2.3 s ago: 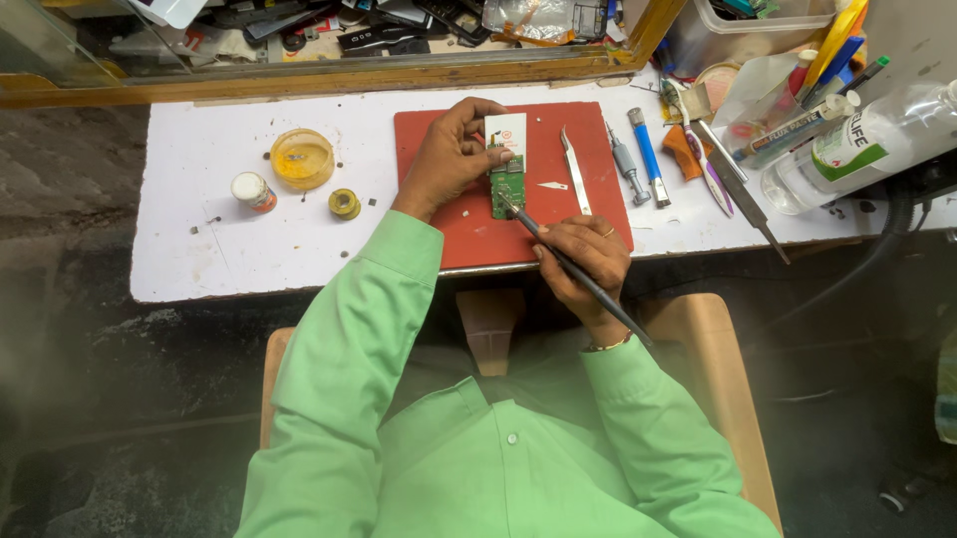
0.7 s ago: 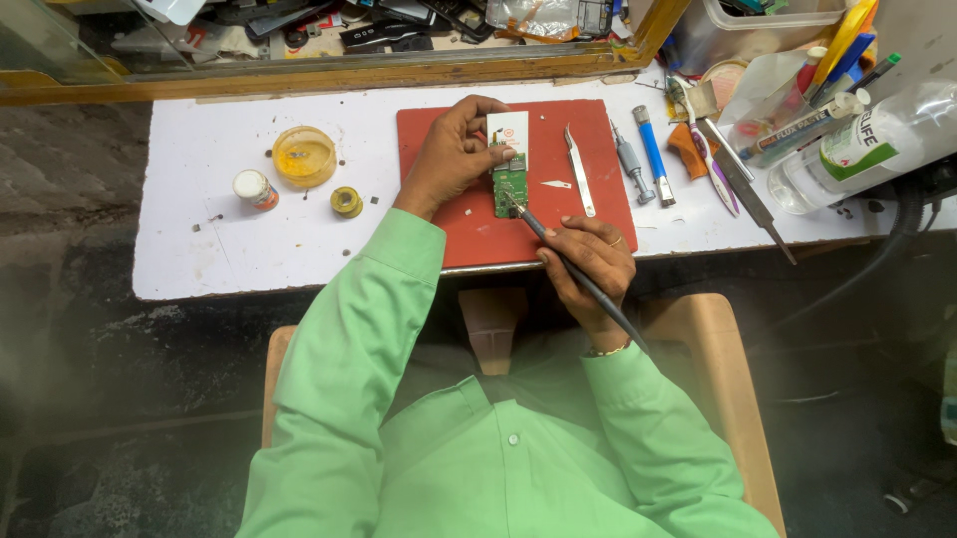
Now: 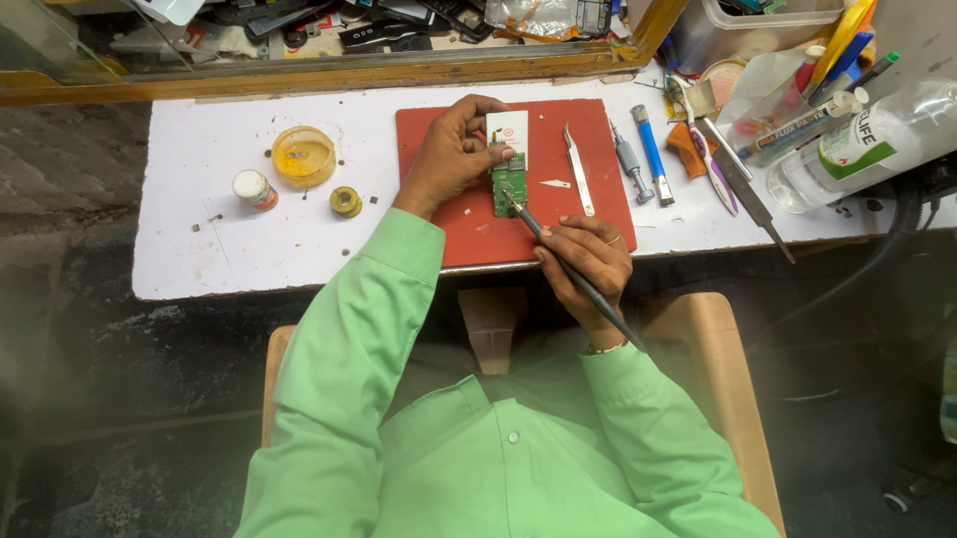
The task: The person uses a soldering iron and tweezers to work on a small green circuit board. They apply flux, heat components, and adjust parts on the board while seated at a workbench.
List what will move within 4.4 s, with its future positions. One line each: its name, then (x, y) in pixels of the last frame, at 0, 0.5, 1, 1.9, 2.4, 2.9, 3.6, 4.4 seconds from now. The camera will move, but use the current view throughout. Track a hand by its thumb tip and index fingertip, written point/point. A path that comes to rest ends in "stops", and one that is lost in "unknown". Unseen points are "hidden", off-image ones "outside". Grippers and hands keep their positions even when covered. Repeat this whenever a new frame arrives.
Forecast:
black soldering iron: (573, 271) (568, 274) (569, 272) (569, 273) (570, 270) (553, 249) stops
green and white circuit board: (508, 164) (505, 163) (504, 161) (502, 160) (503, 160) (479, 129) stops
left hand: (509, 151)/(504, 113) (506, 149)/(501, 112) (505, 147)/(500, 110) (503, 146)/(498, 111) (505, 150)/(500, 114) (482, 112)/(476, 70) stops
right hand: (537, 242)/(543, 233) (530, 243)/(536, 233) (531, 241)/(535, 233) (532, 244)/(536, 236) (538, 245)/(540, 236) (517, 215)/(518, 199) stops

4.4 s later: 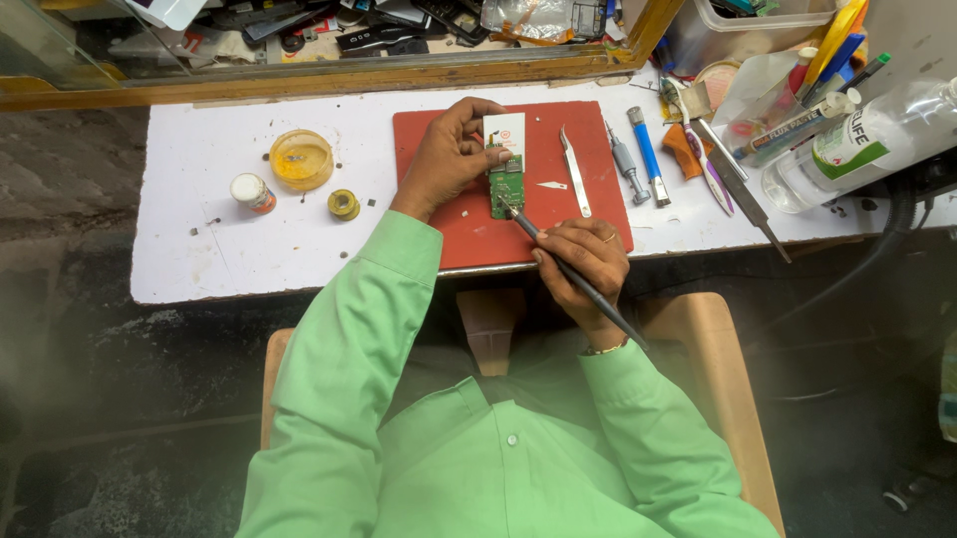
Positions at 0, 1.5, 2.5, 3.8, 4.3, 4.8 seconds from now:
black soldering iron: (574, 275) (584, 262) (560, 267) (680, 243) hidden hidden
green and white circuit board: (505, 166) (494, 159) (494, 156) (488, 145) (486, 156) (480, 160)
left hand: (507, 153)/(501, 117) (495, 145)/(491, 104) (493, 141)/(489, 105) (488, 131)/(484, 94) (485, 136)/(488, 99) (479, 142)/(478, 108)
right hand: (539, 246)/(541, 235) (552, 234)/(558, 225) (524, 239)/(528, 227) (674, 223)/(675, 209) outside unknown

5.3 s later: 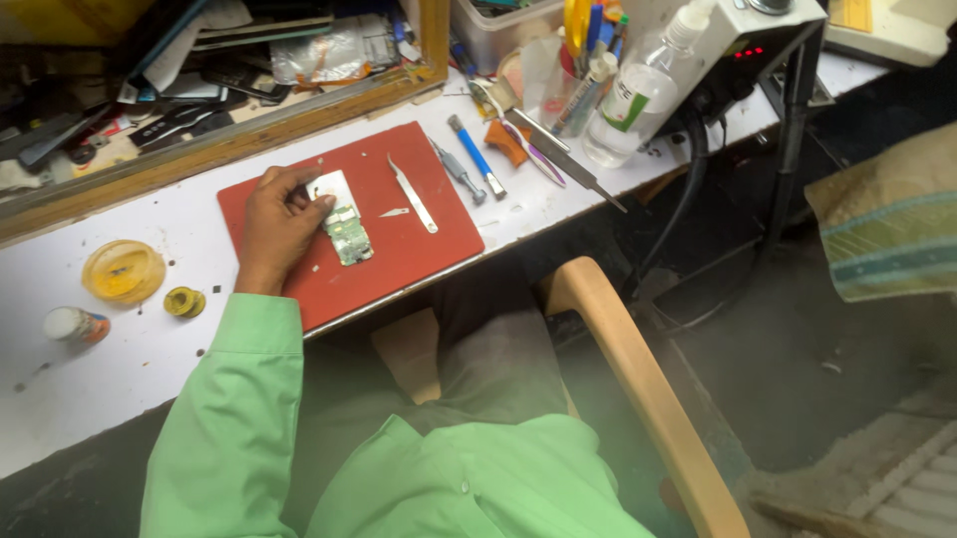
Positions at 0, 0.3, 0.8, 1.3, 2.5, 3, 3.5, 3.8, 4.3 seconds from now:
black soldering iron: hidden hidden (954, 287) hidden (883, 35) hidden hidden hidden hidden
left hand: (332, 201)/(321, 172) (332, 204)/(321, 174) (327, 205)/(318, 175) (326, 206)/(316, 174) (315, 209)/(304, 167) (321, 208)/(307, 161) (320, 190)/(305, 157) (319, 184)/(303, 156) (331, 194)/(309, 157)
right hand: outside/(956, 156) outside/(953, 173) outside/(949, 264) (942, 267)/(928, 257) (869, 6)/(900, 3) unknown

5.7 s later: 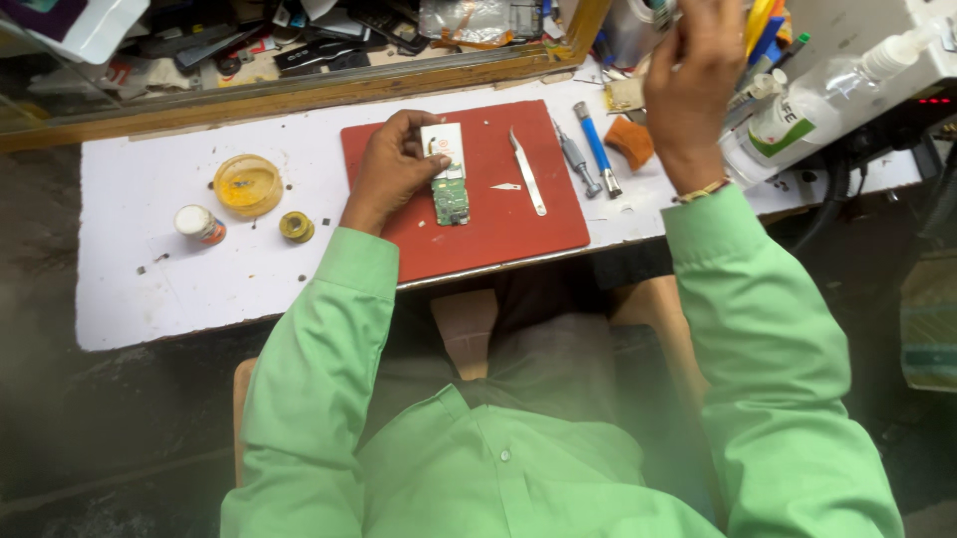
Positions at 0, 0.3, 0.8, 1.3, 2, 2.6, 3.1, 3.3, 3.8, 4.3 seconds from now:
white and purple toothbrush: (665, 18) hidden hidden hidden hidden (543, 313) (490, 225) (496, 240) (508, 242) (529, 205)
left hand: (448, 161)/(440, 124) (444, 167)/(431, 134) (443, 165)/(431, 131) (441, 163)/(431, 130) (436, 151)/(428, 125) (449, 251)/(439, 225) (457, 249)/(446, 221) stops
right hand: (677, 29)/(678, 17) (941, 48)/(941, 32) (954, 49)/(952, 39) (924, 38)/(930, 27) unknown

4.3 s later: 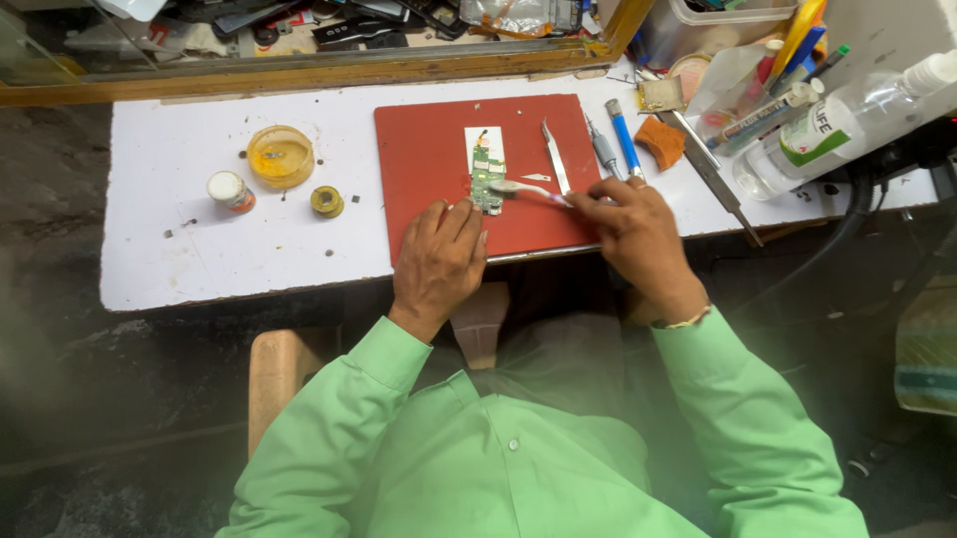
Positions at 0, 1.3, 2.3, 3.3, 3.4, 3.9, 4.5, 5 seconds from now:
white and purple toothbrush: (555, 199) (540, 191) (535, 194) (521, 197) (541, 198) (550, 196) (567, 203) (626, 117)
right hand: (597, 218)/(563, 198) (588, 215)/(553, 195) (593, 216)/(553, 197) (580, 214)/(541, 196) (594, 219)/(553, 197) (596, 219)/(558, 197) (609, 230)/(569, 201) (651, 154)/(638, 125)

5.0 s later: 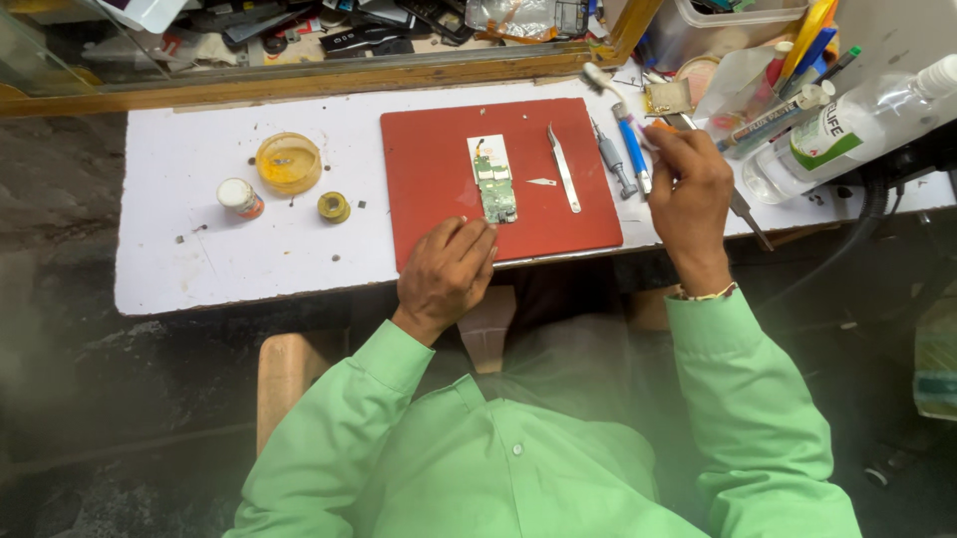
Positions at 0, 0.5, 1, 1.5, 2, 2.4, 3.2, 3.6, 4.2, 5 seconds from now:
white and purple toothbrush: (632, 123) (639, 128) (650, 139) stops
round yellow flux container: (289, 163) (289, 163) (289, 163) (289, 163) (289, 163) (290, 160) (436, 234) (437, 238) (416, 214) (272, 146)
small scalpel blade: (543, 181) (543, 181) (543, 181) (556, 194) (570, 207) (596, 233) hidden hidden (503, 208) (542, 218)
left hand: (492, 248)/(491, 227) (476, 234)/(477, 219) (393, 195)/(391, 181) (254, 186)/(193, 137) (306, 192)/(230, 127) (318, 184)/(252, 117) (454, 262)/(425, 181) (455, 265)/(438, 188) (433, 247)/(397, 166) (305, 159)/(238, 111)
right hand: (659, 159)/(646, 130) (649, 135)/(651, 127) (600, 195)/(614, 186) (544, 180)/(553, 189) (578, 199)/(578, 201) (602, 236)/(604, 230) (465, 224)/(463, 204) (461, 227)/(450, 202) (521, 212)/(515, 202) (545, 223)/(546, 208)

